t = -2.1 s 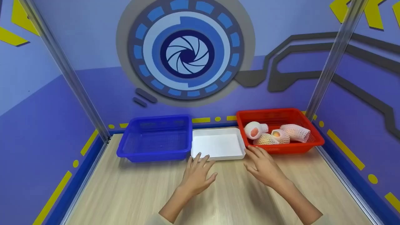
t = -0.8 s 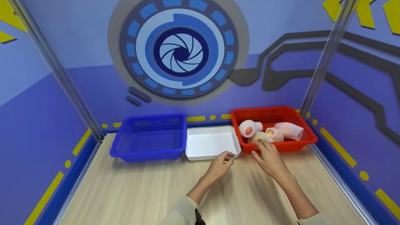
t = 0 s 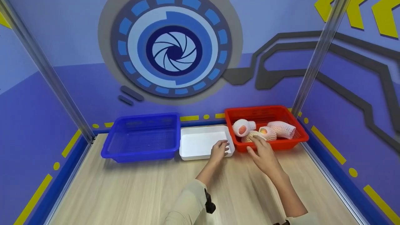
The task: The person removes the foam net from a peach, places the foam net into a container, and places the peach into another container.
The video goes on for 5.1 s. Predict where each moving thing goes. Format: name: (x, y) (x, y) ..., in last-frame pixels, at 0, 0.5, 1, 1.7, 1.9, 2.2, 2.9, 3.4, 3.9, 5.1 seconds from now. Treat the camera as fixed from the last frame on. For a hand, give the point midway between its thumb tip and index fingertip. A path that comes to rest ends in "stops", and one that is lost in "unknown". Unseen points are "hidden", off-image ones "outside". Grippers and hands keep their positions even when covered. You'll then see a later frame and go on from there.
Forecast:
left hand: (230, 144) (235, 141) (238, 140) stops
right hand: (251, 145) (248, 142) (248, 140) (247, 133) (246, 130) (247, 127) (241, 130) (239, 128) (240, 128) (241, 122)

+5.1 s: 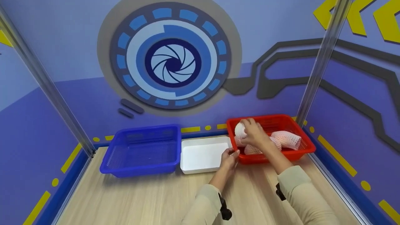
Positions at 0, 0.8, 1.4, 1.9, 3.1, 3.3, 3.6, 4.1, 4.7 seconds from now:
peach: (242, 133) (235, 141) (218, 168) (211, 190) (210, 186) stops
white foam net: (241, 133) (235, 141) (217, 168) (210, 190) (209, 186) stops
left hand: (240, 152) (230, 155) (204, 162) (194, 170) (185, 174) (183, 174) (181, 174) (183, 169) (185, 167)
right hand: (243, 133) (237, 143) (221, 168) (212, 189) (210, 184) stops

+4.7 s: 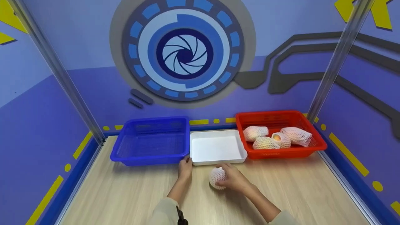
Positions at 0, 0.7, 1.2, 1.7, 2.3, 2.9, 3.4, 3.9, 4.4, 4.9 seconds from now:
white foam net: (217, 178) (217, 179) (218, 179) (220, 177) (221, 171) (221, 162) (224, 155) (224, 150) (223, 142) (221, 142)
right hand: (219, 177) (219, 178) (222, 175) (222, 169) (224, 165) (231, 158) (236, 151) (236, 146) (236, 143) (232, 141)

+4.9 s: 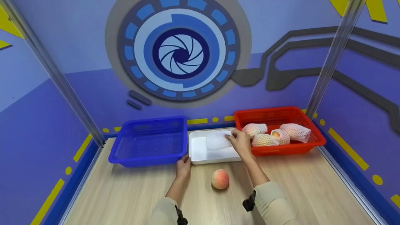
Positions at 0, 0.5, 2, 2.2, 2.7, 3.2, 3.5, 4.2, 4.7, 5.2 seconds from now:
white foam net: (219, 141) (215, 141) (222, 149) stops
left hand: (191, 158) (192, 158) (192, 159) (192, 159) (189, 164) (158, 169) (133, 171) (108, 163) (115, 160) (116, 161)
right hand: (231, 140) (228, 140) (225, 156) (226, 160) (222, 173) (219, 178) stops

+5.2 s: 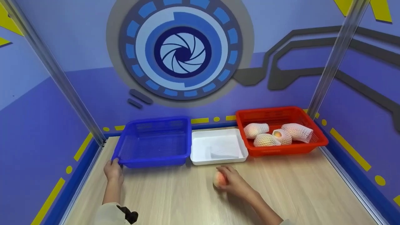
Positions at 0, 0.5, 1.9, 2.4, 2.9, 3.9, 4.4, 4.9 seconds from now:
peach: (221, 179) (220, 179) (210, 168) (203, 162) (198, 159) (186, 145) (179, 131) (174, 131)
right hand: (219, 178) (220, 179) (209, 169) (202, 163) (197, 160) (185, 146) (179, 133) (174, 133)

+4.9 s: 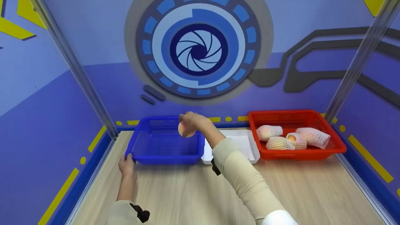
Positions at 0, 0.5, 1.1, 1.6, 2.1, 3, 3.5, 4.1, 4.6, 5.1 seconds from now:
peach: (186, 129) (188, 138) (187, 146) (186, 149) (186, 150) stops
left hand: (131, 156) (132, 155) (132, 155) (133, 155) (132, 155) (131, 154) (157, 147) (187, 154) (203, 160) (223, 168)
right hand: (186, 131) (190, 141) (187, 148) (186, 151) (186, 151) (216, 154) (240, 163) (253, 163) (262, 164) (269, 162)

